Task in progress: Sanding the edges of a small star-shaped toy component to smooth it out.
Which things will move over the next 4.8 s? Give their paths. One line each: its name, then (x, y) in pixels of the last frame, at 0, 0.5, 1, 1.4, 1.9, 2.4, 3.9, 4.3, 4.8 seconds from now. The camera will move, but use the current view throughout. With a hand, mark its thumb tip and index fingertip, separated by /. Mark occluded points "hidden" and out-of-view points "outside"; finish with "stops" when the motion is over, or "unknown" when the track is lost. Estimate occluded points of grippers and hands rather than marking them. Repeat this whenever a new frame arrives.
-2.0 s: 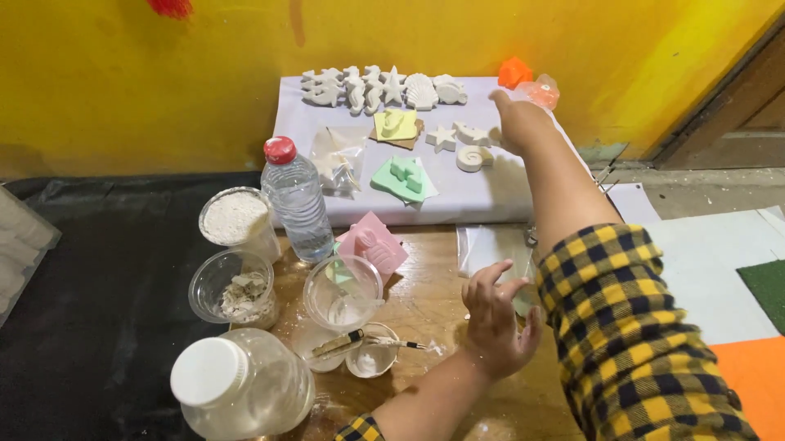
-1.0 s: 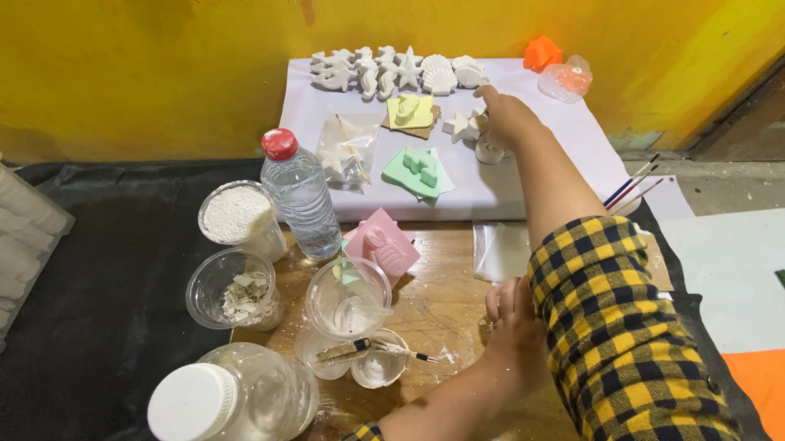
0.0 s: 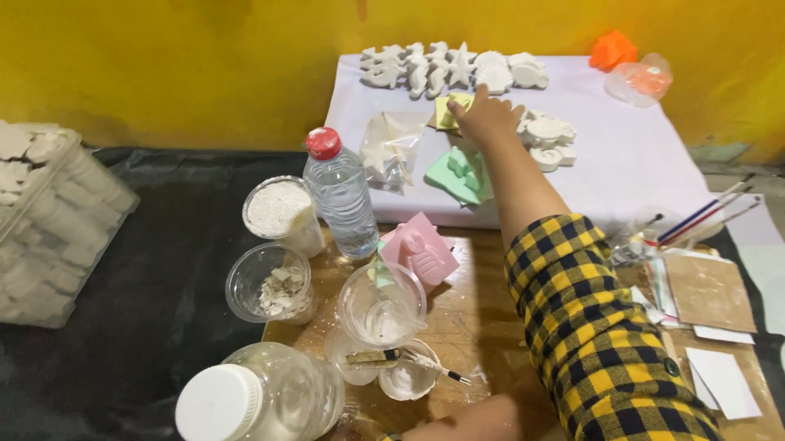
yellow silicone mold: (450, 110) (472, 111) (588, 150) (654, 322) (681, 361) (725, 371) (758, 405) (743, 406) (736, 412)
brown cardboard square: hidden hidden (514, 109) (587, 284) (621, 320) outside (766, 326) stops
white plaster seahorse: hidden hidden hidden hidden hidden (564, 309) (591, 337) (581, 339) (578, 342)
left hand: (561, 374)/(558, 352) (569, 381)/(563, 358) (585, 368)/(570, 327) (514, 317)/(503, 272) (504, 309)/(535, 277) (568, 319)/(558, 290) (561, 300)/(559, 306) (543, 292)/(549, 311) (541, 294)/(551, 304)
right hand: (451, 100)/(484, 91) (447, 116)/(486, 66) (469, 120)/(508, 71) (542, 290)/(547, 259) (597, 337)/(593, 318) outside (616, 316)/(605, 318) (610, 316)/(619, 329) (610, 322)/(617, 334)

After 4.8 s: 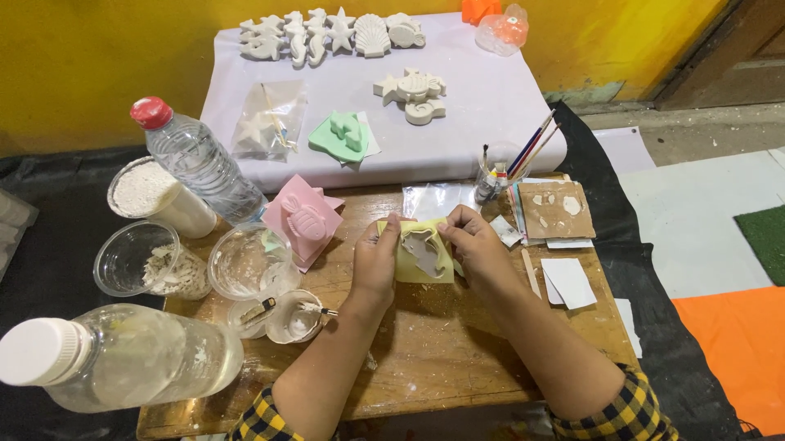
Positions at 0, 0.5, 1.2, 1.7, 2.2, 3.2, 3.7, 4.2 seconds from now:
yellow silicone mold: (421, 251) (425, 254) (430, 245) (426, 209) (415, 209) (406, 205) (419, 202) (430, 199)
white plaster seahorse: (422, 252) (426, 253) (431, 245) (411, 221) (398, 217) (390, 213) (398, 217) (408, 220)
left hand: (390, 216)/(404, 226) (393, 221)/(400, 228) (393, 214)/(405, 215) (434, 236)/(408, 209) (415, 229)/(394, 205) (416, 229)/(386, 205) (415, 232)/(387, 206) (423, 234)/(398, 205)
right hand: (440, 229)/(447, 238) (446, 226)/(452, 232) (453, 218)/(457, 225) (433, 231)/(442, 226) (430, 227)/(436, 231) (426, 234)/(427, 235) (438, 227)/(442, 234) (457, 220)/(455, 228)

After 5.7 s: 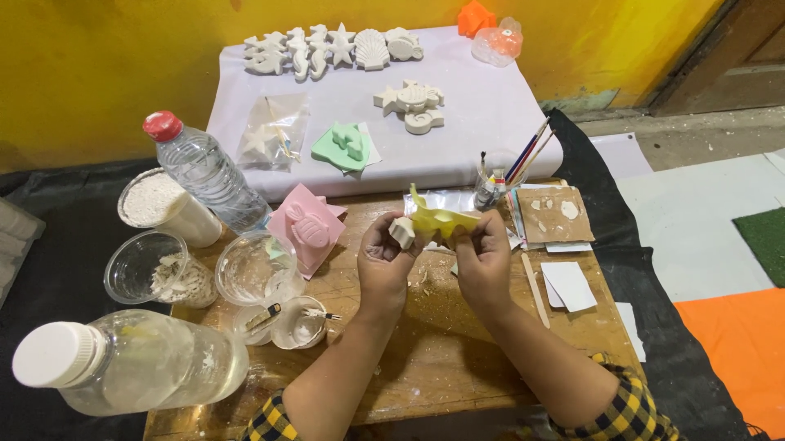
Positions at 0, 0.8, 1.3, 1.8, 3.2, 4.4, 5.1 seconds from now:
yellow silicone mold: (439, 218) (447, 201) (456, 195) (360, 180) (363, 186) (326, 198) (353, 211)
white plaster seahorse: (405, 232) (409, 225) (400, 230) (404, 241) (417, 250) hidden (418, 233)
left hand: (429, 240)/(402, 217) (401, 233)/(390, 202) (384, 230)/(389, 213) (397, 230)/(394, 230) (418, 244)/(412, 232) (418, 257)/(415, 239) (417, 231)/(405, 214)
right hand: (456, 226)/(461, 236) (461, 223)/(463, 230) (470, 213)/(477, 208) (372, 186)/(377, 167) (360, 202)/(358, 174) (323, 215)/(311, 189) (443, 221)/(429, 216)

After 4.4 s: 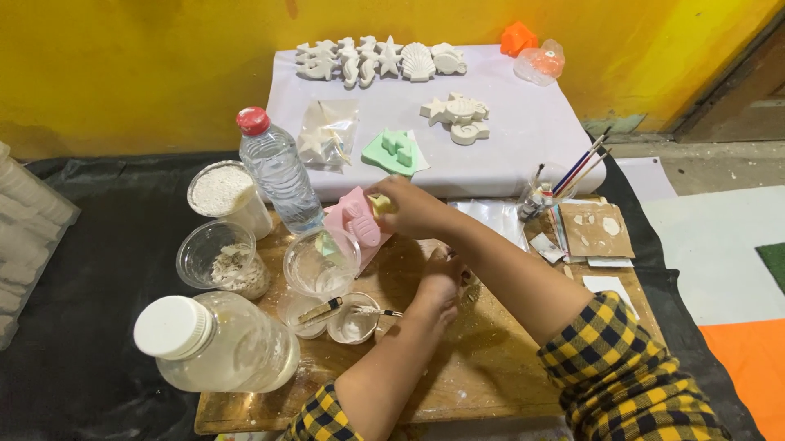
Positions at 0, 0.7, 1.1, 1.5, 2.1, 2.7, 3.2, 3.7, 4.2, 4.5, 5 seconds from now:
yellow silicone mold: (380, 202) (408, 217) stops
white plaster seahorse: hidden (473, 242) (481, 239) (484, 237) (474, 238) (479, 242) (482, 244) (489, 246) (491, 247) (485, 253) (485, 256)
left hand: (469, 265)/(463, 247) (475, 239)/(460, 223) (475, 238)/(468, 220) (483, 243)/(470, 219) (453, 230)/(467, 211) (461, 234)/(471, 216) (465, 241)/(472, 226) (478, 241)/(482, 226) (481, 242)/(490, 231) (470, 241)/(479, 237) (474, 243)/(479, 239)
right hand: (381, 218)/(368, 192) (500, 231)/(483, 226) (494, 244)/(489, 232) (491, 243)/(497, 239) (488, 245)/(493, 237) (501, 238)/(495, 244) (503, 236)/(495, 242) (506, 233)/(495, 241) (503, 234)/(494, 241) (502, 236)/(502, 236) (503, 235)/(502, 239)

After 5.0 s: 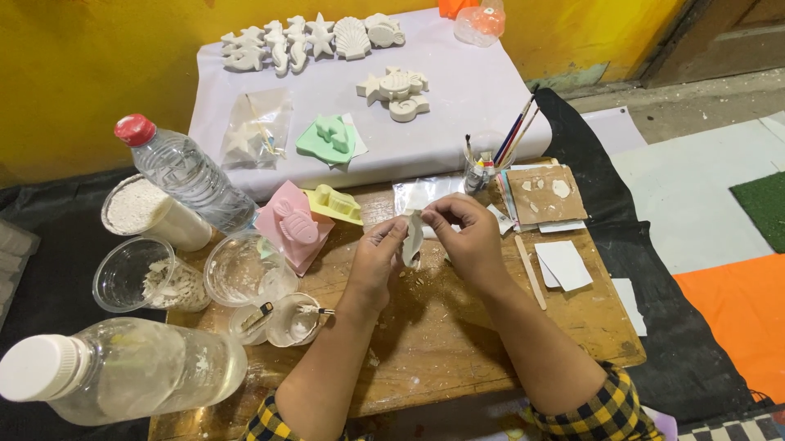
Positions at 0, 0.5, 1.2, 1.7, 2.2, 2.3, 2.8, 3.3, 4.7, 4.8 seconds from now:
white plaster seahorse: (412, 235) (414, 241) (398, 236) (407, 238) (399, 217) (403, 218) (410, 221) (411, 244) (397, 224) (397, 224)
left hand: (403, 222)/(412, 216) (406, 222)/(416, 221) (387, 212)/(404, 213) (400, 216)/(413, 218) (400, 226)/(399, 197) (403, 228)/(403, 198) (402, 227)/(409, 199) (406, 224)/(421, 215) (390, 212)/(377, 205) (393, 213)/(378, 206)
right hand: (422, 211)/(423, 216) (419, 215)/(421, 217) (412, 220)/(424, 215) (417, 213)/(420, 223) (429, 221)/(409, 204) (447, 211)/(430, 212) (435, 225)/(424, 223) (419, 219)/(421, 222) (406, 228)/(411, 231) (409, 224)/(413, 234)

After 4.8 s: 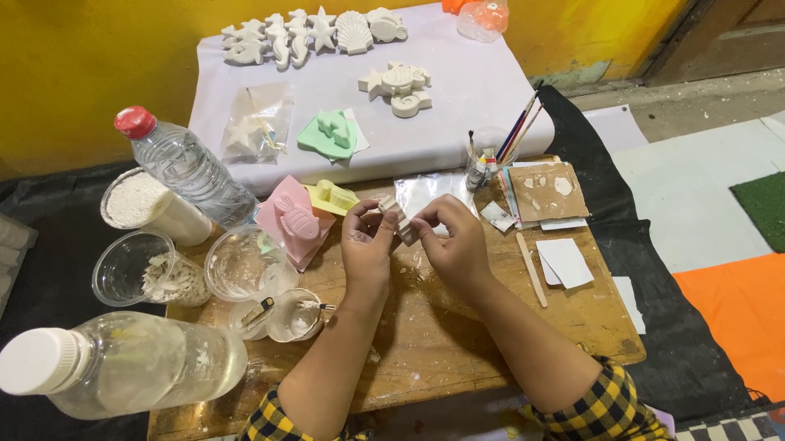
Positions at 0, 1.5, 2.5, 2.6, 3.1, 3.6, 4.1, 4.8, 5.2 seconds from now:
white plaster seahorse: (397, 219) (390, 218) (391, 213) (393, 212) (396, 211) (399, 212) (405, 212) (415, 218) (418, 220)
left hand: (394, 208)/(378, 201) (370, 207)/(364, 205) (369, 210)/(375, 209) (372, 211)/(378, 210) (386, 210)/(382, 190) (389, 212)/(383, 188) (394, 215)/(390, 193) (407, 222)/(402, 197) (409, 223)/(405, 196)
right hand: (410, 219)/(414, 229) (406, 223)/(409, 230) (403, 224)/(403, 229) (408, 220)/(408, 226) (410, 219)/(411, 231) (414, 216)/(415, 230) (420, 211)/(421, 226) stops

